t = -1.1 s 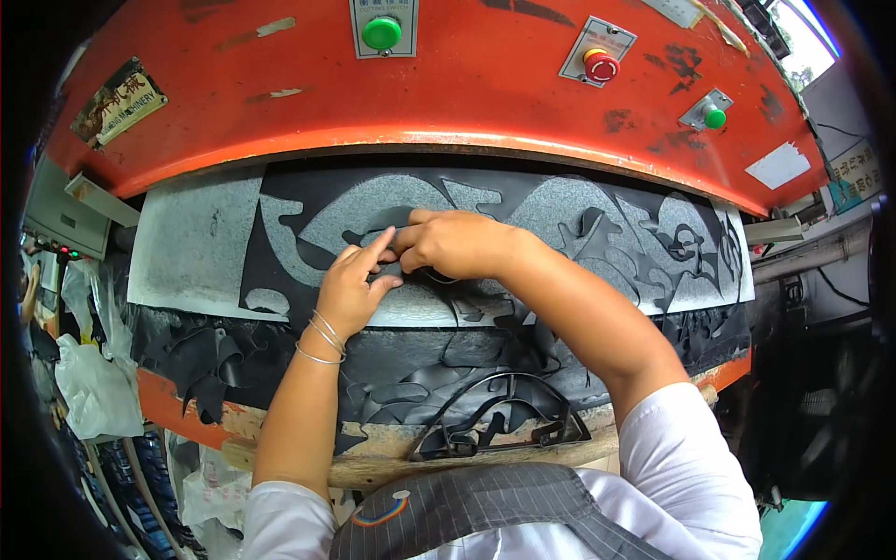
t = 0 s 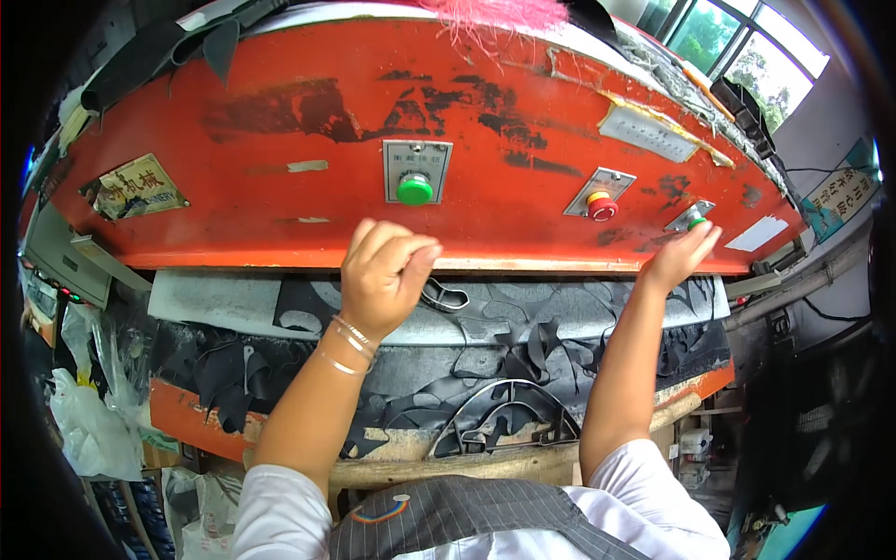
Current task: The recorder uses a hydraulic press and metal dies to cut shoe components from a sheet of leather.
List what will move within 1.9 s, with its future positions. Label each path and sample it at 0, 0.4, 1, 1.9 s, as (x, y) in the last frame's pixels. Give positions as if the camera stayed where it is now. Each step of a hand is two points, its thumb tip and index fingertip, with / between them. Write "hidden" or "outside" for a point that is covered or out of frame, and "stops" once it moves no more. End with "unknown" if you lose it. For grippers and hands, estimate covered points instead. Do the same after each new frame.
small curved metal cutting die: (444, 295) hidden hidden (337, 280)
left hand: (439, 248)/(430, 246) (412, 419)/(398, 426) (426, 437)/(415, 439) (335, 304)/(310, 257)
right hand: (702, 226)/(713, 228) (484, 410)/(486, 383) (452, 266)/(469, 234) (361, 316)/(359, 276)

